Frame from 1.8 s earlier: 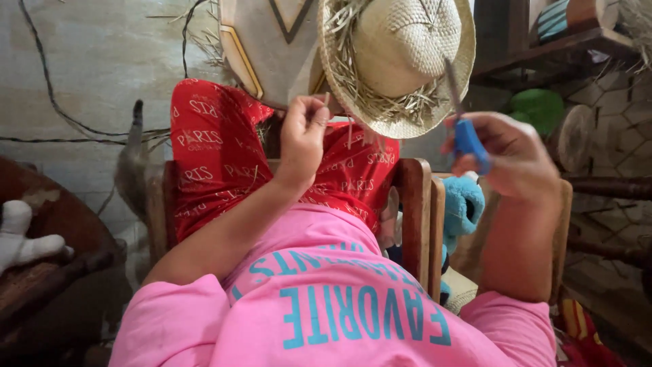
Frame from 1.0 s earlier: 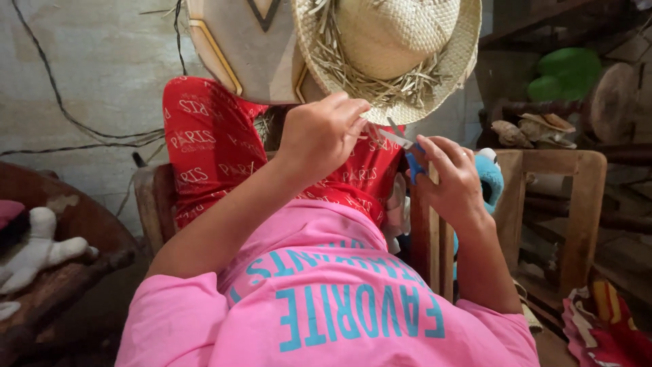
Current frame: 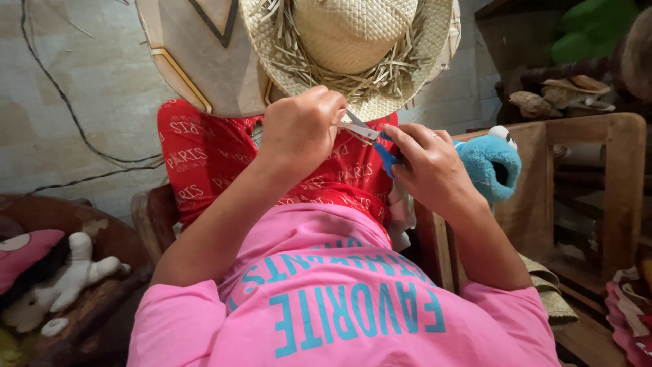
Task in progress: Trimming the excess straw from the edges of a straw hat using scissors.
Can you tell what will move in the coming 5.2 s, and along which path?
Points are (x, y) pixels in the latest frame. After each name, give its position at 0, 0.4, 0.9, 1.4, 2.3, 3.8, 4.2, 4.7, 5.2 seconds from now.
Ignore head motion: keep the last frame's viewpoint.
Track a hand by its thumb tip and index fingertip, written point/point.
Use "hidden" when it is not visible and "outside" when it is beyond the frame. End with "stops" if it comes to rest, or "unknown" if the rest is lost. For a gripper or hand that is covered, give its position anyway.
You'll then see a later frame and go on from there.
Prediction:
blue-handled scissors: (377, 141) (380, 143) (371, 150) (455, 144) (473, 111) (489, 101) (491, 80) (464, 104) (449, 102)
woven straw hat: (348, 31) (347, 31) (356, 18) (356, 18) (351, 21) (351, 22) (349, 17) (348, 19) (355, 19)
left hand: (341, 115)/(336, 115) (338, 118)/(331, 121) (346, 105)/(345, 104) (389, 65)/(401, 49) (421, 75)/(412, 82) (423, 65)/(413, 74) (419, 72)/(411, 81) (416, 83)/(413, 87) (402, 100)/(403, 110)
right hand: (396, 165)/(385, 126) (400, 169)/(387, 129) (391, 170)/(378, 141) (457, 167)/(458, 134) (487, 141)/(485, 103) (532, 115)/(515, 119) (521, 110)/(517, 98) (498, 128)/(489, 119) (485, 123)/(476, 125)

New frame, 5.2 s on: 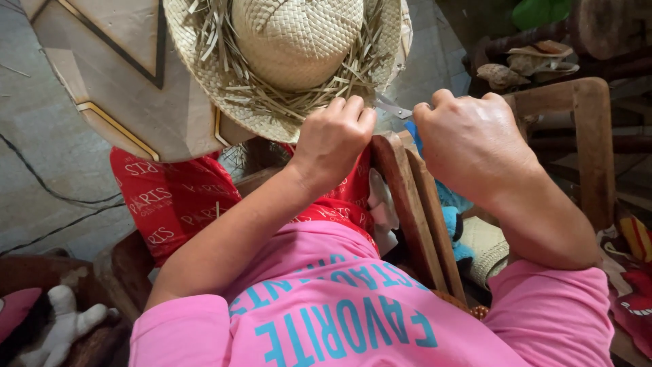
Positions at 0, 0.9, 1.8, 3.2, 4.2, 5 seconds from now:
blue-handled scissors: (404, 115) (434, 86) (441, 99) (456, 121) (424, 136) (329, 166)
woven straw hat: (289, 45) (287, 39) (288, 31) (289, 37) stops
left hand: (357, 119)/(359, 129) (360, 172)/(348, 173) (364, 77)/(390, 51) outside/(524, 333) outside (208, 201)/(199, 203)
right hand: (443, 134)/(435, 135) (446, 120)/(440, 81) (453, 129)/(448, 95) (461, 155)/(463, 117) (432, 170)/(430, 131) (328, 194)/(325, 157)

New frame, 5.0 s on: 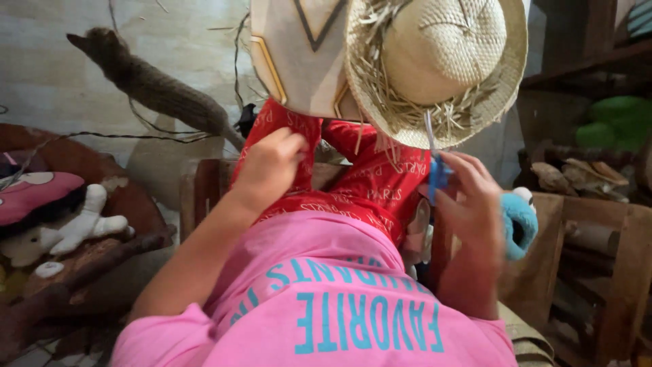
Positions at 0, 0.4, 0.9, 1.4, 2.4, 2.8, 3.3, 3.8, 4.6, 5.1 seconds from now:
blue-handled scissors: (435, 163) (457, 163) (480, 166) (419, 141) (380, 137) (380, 131) (371, 123) (388, 149) (389, 145) (381, 140)
woven straw hat: (440, 53) (451, 54) (432, 67) (415, 46) (400, 39) (397, 36) (386, 32) (398, 46) (383, 45) (381, 44)
left hand: (306, 155)/(298, 153) (329, 124)/(329, 118) (365, 129)/(367, 96) (340, 116)/(343, 112) (344, 114)/(341, 113) (342, 116)/(342, 116) (331, 118)/(328, 125) (346, 129)/(347, 123) (337, 122)/(332, 124) (343, 126)/(337, 128)
right hand: (421, 187)/(437, 154) (440, 174)/(462, 145) (477, 191)/(495, 155) (403, 168)/(418, 132) (390, 163)/(381, 152) (385, 160)/(377, 142) (376, 148)/(373, 137) (400, 167)/(380, 151) (404, 178)/(384, 148) (389, 168)/(375, 148)

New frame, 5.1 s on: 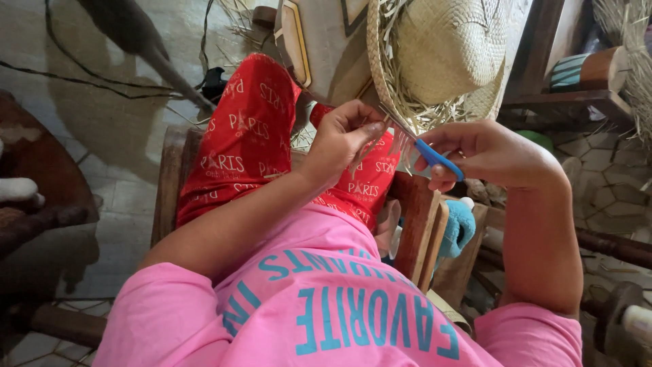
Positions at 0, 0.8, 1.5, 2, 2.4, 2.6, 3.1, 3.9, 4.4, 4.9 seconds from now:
blue-handled scissors: (422, 147) (430, 144) (419, 156) (409, 145) (406, 143) (406, 143) (408, 150) (448, 152) (423, 156) (408, 169)
woven straw hat: (440, 51) (438, 52) (438, 57) (433, 55) (434, 55) (434, 55) (446, 55) (446, 55) (434, 66) (434, 64)
left hand: (383, 125)/(379, 126) (367, 124)/(367, 124) (375, 127)/(375, 132) (371, 129)/(370, 132) (369, 129)/(376, 126) (369, 128)/(374, 126) (364, 121)/(370, 122) (414, 59)/(430, 27) (362, 130)/(361, 102) (368, 141)/(373, 132)
right hand: (430, 176)/(410, 152) (442, 167)/(422, 146) (431, 188)/(411, 166) (419, 166)/(404, 154) (419, 167)/(405, 148) (419, 166)/(405, 148) (418, 171)/(404, 151) (436, 171)/(447, 142) (410, 177)/(420, 144) (404, 193)/(401, 163)

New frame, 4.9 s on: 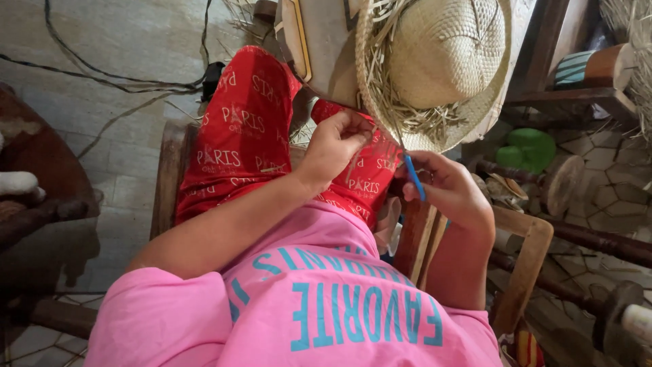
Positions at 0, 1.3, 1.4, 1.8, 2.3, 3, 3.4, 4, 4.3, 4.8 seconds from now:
blue-handled scissors: (410, 165) (405, 150) (403, 148) (413, 143) (419, 164) (410, 160) (410, 158) (397, 145) (398, 143) (396, 150)
left hand: (370, 136)/(375, 127) (365, 131)/(369, 128) (363, 128)/(368, 127) (357, 128)/(362, 123) (370, 125)/(373, 117) (363, 129)/(365, 124) (363, 128)/(365, 124) (361, 130)/(364, 127) (360, 133)/(363, 129) (358, 133)/(361, 132)
right hand: (405, 189)/(403, 159) (413, 177)/(400, 156) (409, 176)/(394, 154) (420, 173)/(405, 146) (430, 191)/(413, 166) (418, 189)/(400, 162) (418, 184)/(401, 158) (407, 170)/(395, 146) (405, 168)/(394, 145) (405, 173)/(391, 155)

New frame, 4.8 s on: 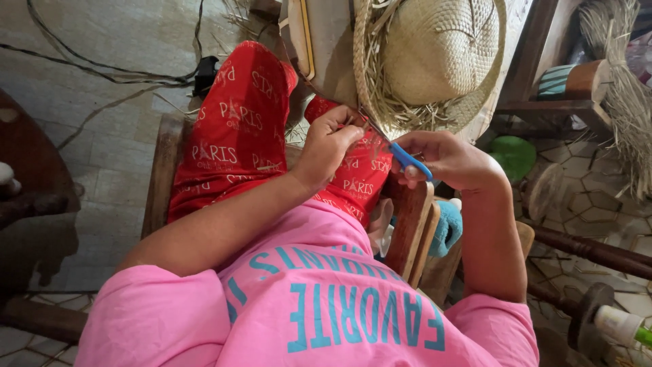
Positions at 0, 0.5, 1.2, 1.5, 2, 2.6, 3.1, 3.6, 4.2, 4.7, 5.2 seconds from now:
blue-handled scissors: (397, 151) (396, 149) (412, 165) (408, 157) (397, 149) (392, 144) (469, 192) (490, 207) (473, 201) (441, 203) (429, 199)
woven straw hat: (433, 57) (434, 54) (430, 57) (434, 54) (430, 54) (435, 40) (435, 40) (435, 40) (435, 40) (442, 38) (442, 38)
left hand: (360, 133)/(363, 132) (362, 137)/(363, 135) (370, 132)/(367, 123) (364, 125)/(362, 121) (362, 125)/(361, 122) (361, 136)/(360, 129) (442, 4)/outside (453, 31)/outside (409, 81)/(434, 66) (398, 87)/(392, 42) (384, 102)/(399, 62)
right hand: (406, 173)/(392, 156) (398, 175)/(389, 150) (420, 193)/(403, 164) (415, 184)/(398, 157) (402, 173)/(388, 150) (400, 164)/(387, 141) (471, 231)/(460, 183) (488, 234)/(486, 197) (469, 225)/(478, 193) (454, 226)/(444, 194) (445, 219)/(433, 188)

